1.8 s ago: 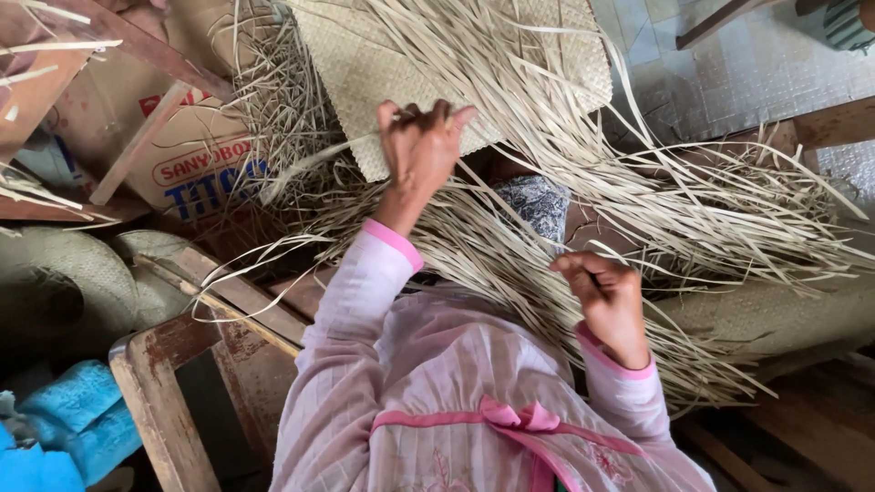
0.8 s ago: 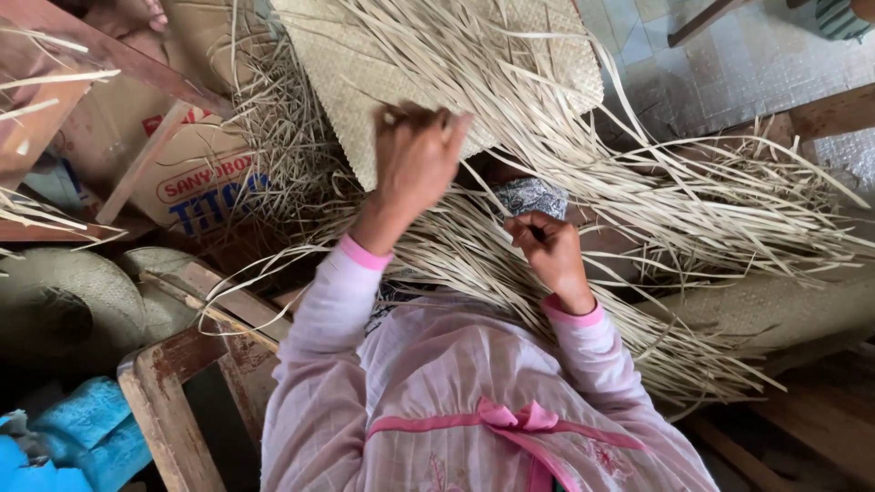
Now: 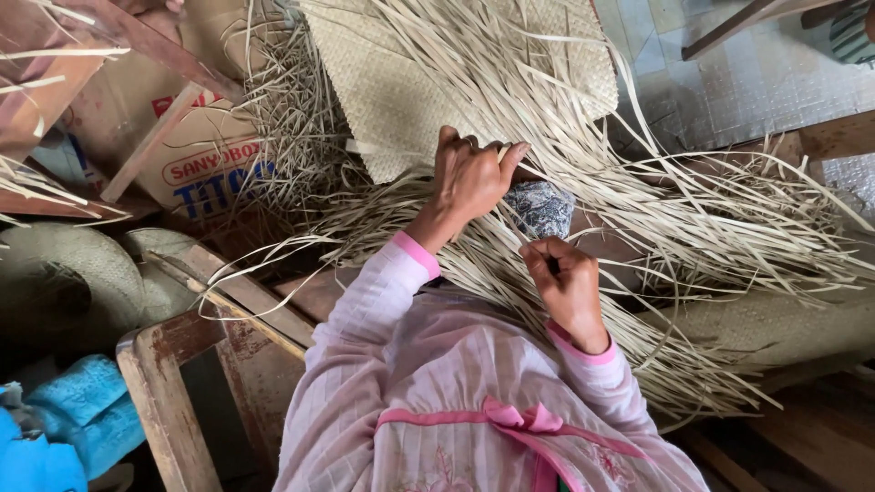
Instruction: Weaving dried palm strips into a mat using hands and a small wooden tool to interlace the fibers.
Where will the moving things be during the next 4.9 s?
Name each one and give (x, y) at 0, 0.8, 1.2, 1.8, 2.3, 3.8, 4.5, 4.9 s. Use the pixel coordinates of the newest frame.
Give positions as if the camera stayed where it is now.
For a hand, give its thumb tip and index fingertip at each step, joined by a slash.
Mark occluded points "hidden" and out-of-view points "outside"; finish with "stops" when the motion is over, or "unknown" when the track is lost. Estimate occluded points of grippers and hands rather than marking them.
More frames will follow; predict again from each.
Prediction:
small flat wooden tool: (503, 150) (459, 90) (532, 163) (546, 171) (454, 145) (499, 187) (547, 207) (487, 132)
long dried palm strip: (506, 212) (514, 207) (571, 202) (558, 238) (766, 224) (663, 109) (560, 210) (513, 182)
left hand: (533, 147)/(502, 168) (479, 70)/(457, 100) (574, 152)/(542, 175) (583, 167)/(553, 179) (430, 73)/(463, 103) (515, 142)/(536, 159) (578, 195)/(546, 198) (521, 114)/(496, 135)
right hand: (528, 251)/(526, 262) (589, 320)/(594, 326) (590, 249)/(585, 252) (575, 280)/(578, 295) (727, 255)/(726, 264) (620, 170)/(609, 180) (552, 217)/(547, 233) (549, 235)/(539, 254)

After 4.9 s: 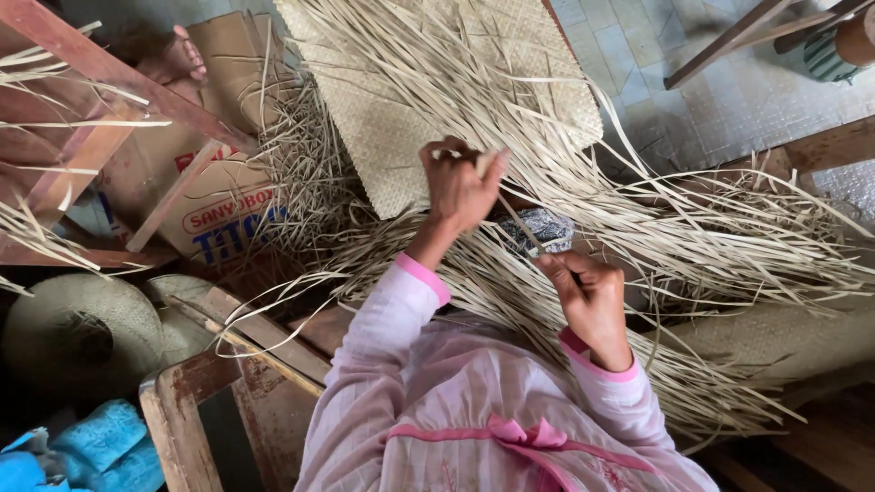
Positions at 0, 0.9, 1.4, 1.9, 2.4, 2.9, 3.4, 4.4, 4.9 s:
small flat wooden tool: (483, 164) (506, 218) (527, 203) (427, 106) (513, 202) (375, 104) (432, 139) (450, 209) (404, 130)
long dried palm strip: (509, 209) (546, 234) (544, 236) (488, 206) (544, 216) (445, 127) (494, 174) (501, 219) (480, 176)
left hand: (512, 147)/(492, 166) (544, 193)/(536, 221) (556, 191)/(528, 210) (440, 90)/(416, 131) (528, 205)/(535, 196) (403, 96)/(403, 101) (459, 138)/(445, 139) (488, 143)/(466, 170) (427, 114)/(416, 132)
right hand: (545, 256)/(537, 275) (562, 224)/(562, 230) (532, 244)/(535, 247) (566, 293)/(566, 297) (547, 226)/(545, 224) (590, 258)/(589, 249) (582, 231)/(583, 241) (563, 285)/(564, 291) (589, 265)/(586, 266)

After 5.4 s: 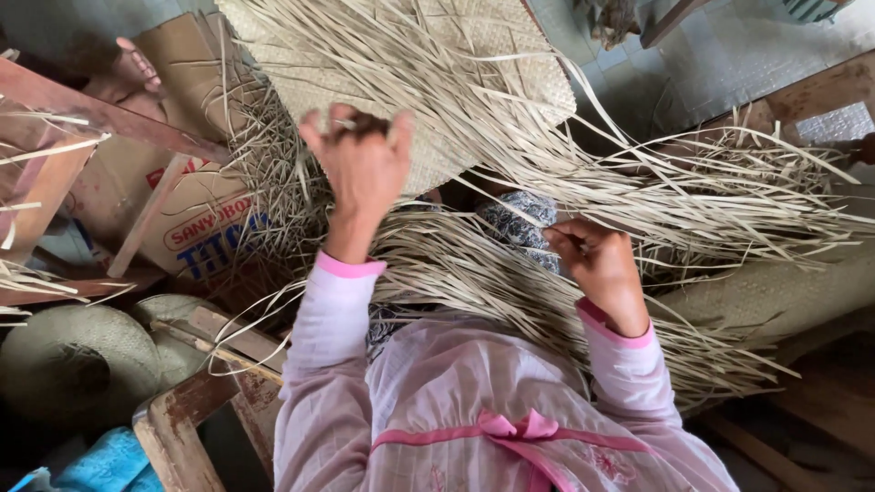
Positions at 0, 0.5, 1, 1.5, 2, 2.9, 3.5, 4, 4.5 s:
small flat wooden tool: (392, 137) (511, 207) (483, 191) (336, 112) (405, 155) (493, 194) (377, 176) (496, 219) (485, 213)
long dried palm strip: (472, 187) (514, 236) (499, 230) (473, 181) (464, 203) (508, 239) (488, 242) (517, 234) (446, 163)
left hand: (417, 111)/(397, 137) (540, 200)/(516, 210) (512, 176)/(487, 198) (363, 94)/(354, 118) (435, 135)/(415, 163) (521, 182)/(495, 207) (392, 128)/(374, 148) (517, 213)/(505, 222) (512, 202)/(501, 203)
right hand: (549, 235)/(545, 234) (520, 243)/(516, 249) (518, 252)/(516, 261) (556, 262)/(551, 251) (543, 251)/(537, 251) (526, 265)/(523, 275) (609, 348)/(619, 363) (515, 237)/(513, 237) (542, 240)/(539, 243)

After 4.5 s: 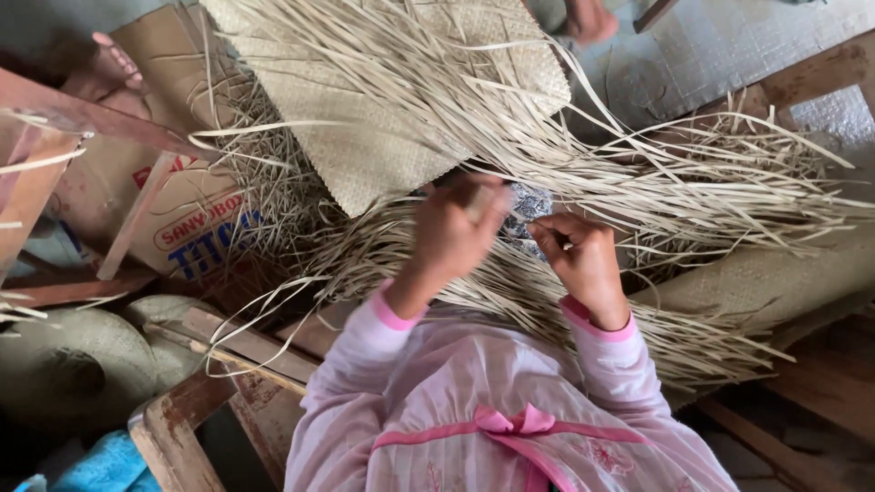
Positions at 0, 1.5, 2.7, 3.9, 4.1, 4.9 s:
small flat wooden tool: (479, 204) hidden (416, 144) (548, 194) (502, 179) (463, 145)
long dried palm strip: (437, 153) (485, 169) (493, 201) (562, 209) (537, 201) (535, 181)
left hand: (506, 192)/(495, 193) (450, 111)/(432, 120) (439, 112)/(408, 124) (588, 193)/(558, 197) (540, 143)/(512, 154) (497, 113)/(466, 130)
right hand: (537, 230)/(535, 233) (571, 230)/(569, 229) (592, 283)/(590, 293) (557, 221)/(561, 225) (560, 232)/(561, 240) (616, 219)/(616, 219)

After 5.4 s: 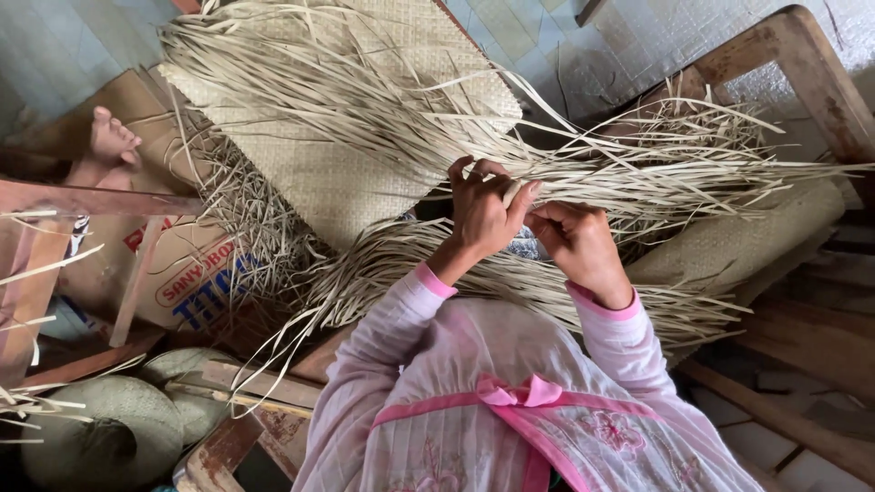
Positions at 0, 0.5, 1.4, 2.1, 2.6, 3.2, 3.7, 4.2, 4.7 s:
small flat wooden tool: (511, 194) (400, 153) (489, 181) (505, 194) (498, 213) (488, 237) (325, 123) hidden hidden
long dried palm strip: (526, 208) (501, 199) (499, 168) (519, 214) (449, 206) (431, 193) (423, 196) (607, 194) (552, 201)
left hand: (546, 185)/(521, 199) (414, 129)/(395, 149) (525, 176)/(520, 201) (526, 183)/(502, 198) (397, 125)/(387, 142) (512, 221)/(493, 225) (348, 91)/(353, 103) (384, 255)/(373, 245) (309, 268)/(311, 260)
right hand: (535, 219)/(530, 226) (595, 240)/(589, 249) (536, 209)/(522, 213) (508, 217)/(510, 230) (522, 255)/(518, 266) (507, 237)/(510, 242) (523, 221)/(513, 231) (637, 189)/(640, 183) (704, 170)/(724, 156)

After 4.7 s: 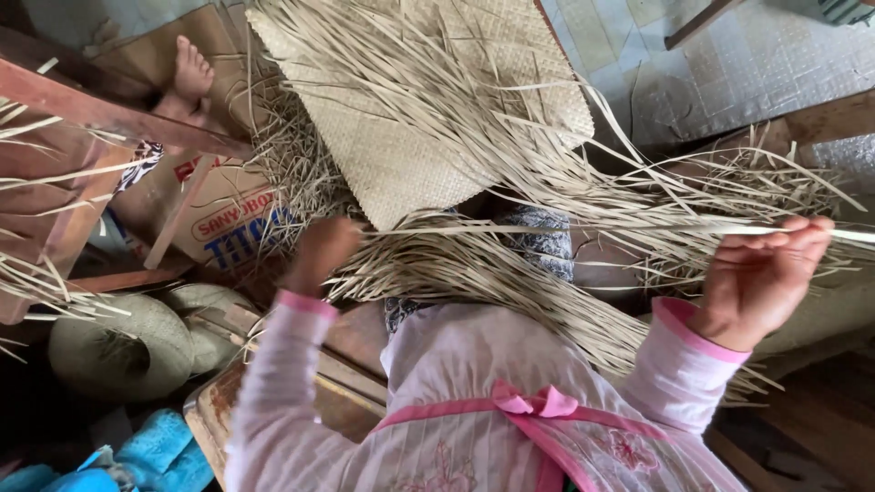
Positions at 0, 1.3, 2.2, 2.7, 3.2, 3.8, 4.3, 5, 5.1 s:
small flat wooden tool: hidden (338, 75) (413, 199) (406, 209) (429, 201) hidden hidden (554, 200) (552, 201)
long dried palm strip: (615, 228) (573, 157) hidden hidden hidden hidden hidden hidden hidden
long dried palm strip: hidden hidden (506, 213) (567, 246) (664, 268) (694, 182) (659, 194) (569, 214) (565, 225)
left hand: (351, 241)/(354, 233) (382, 47)/(385, 19) (482, 206)/(474, 208) (469, 226)/(470, 229) (485, 223)/(498, 218) (573, 256)/(574, 259) (634, 389)/(650, 405) (581, 196)/(550, 200) (578, 195)/(546, 202)
right hand: (791, 231)/(818, 221) (809, 233)/(809, 237) (518, 238)/(509, 234) (539, 232)/(532, 225) (566, 226)/(560, 227) (678, 216)/(669, 209) (669, 227)/(654, 227) (556, 225)/(559, 233) (550, 227)/(554, 235)

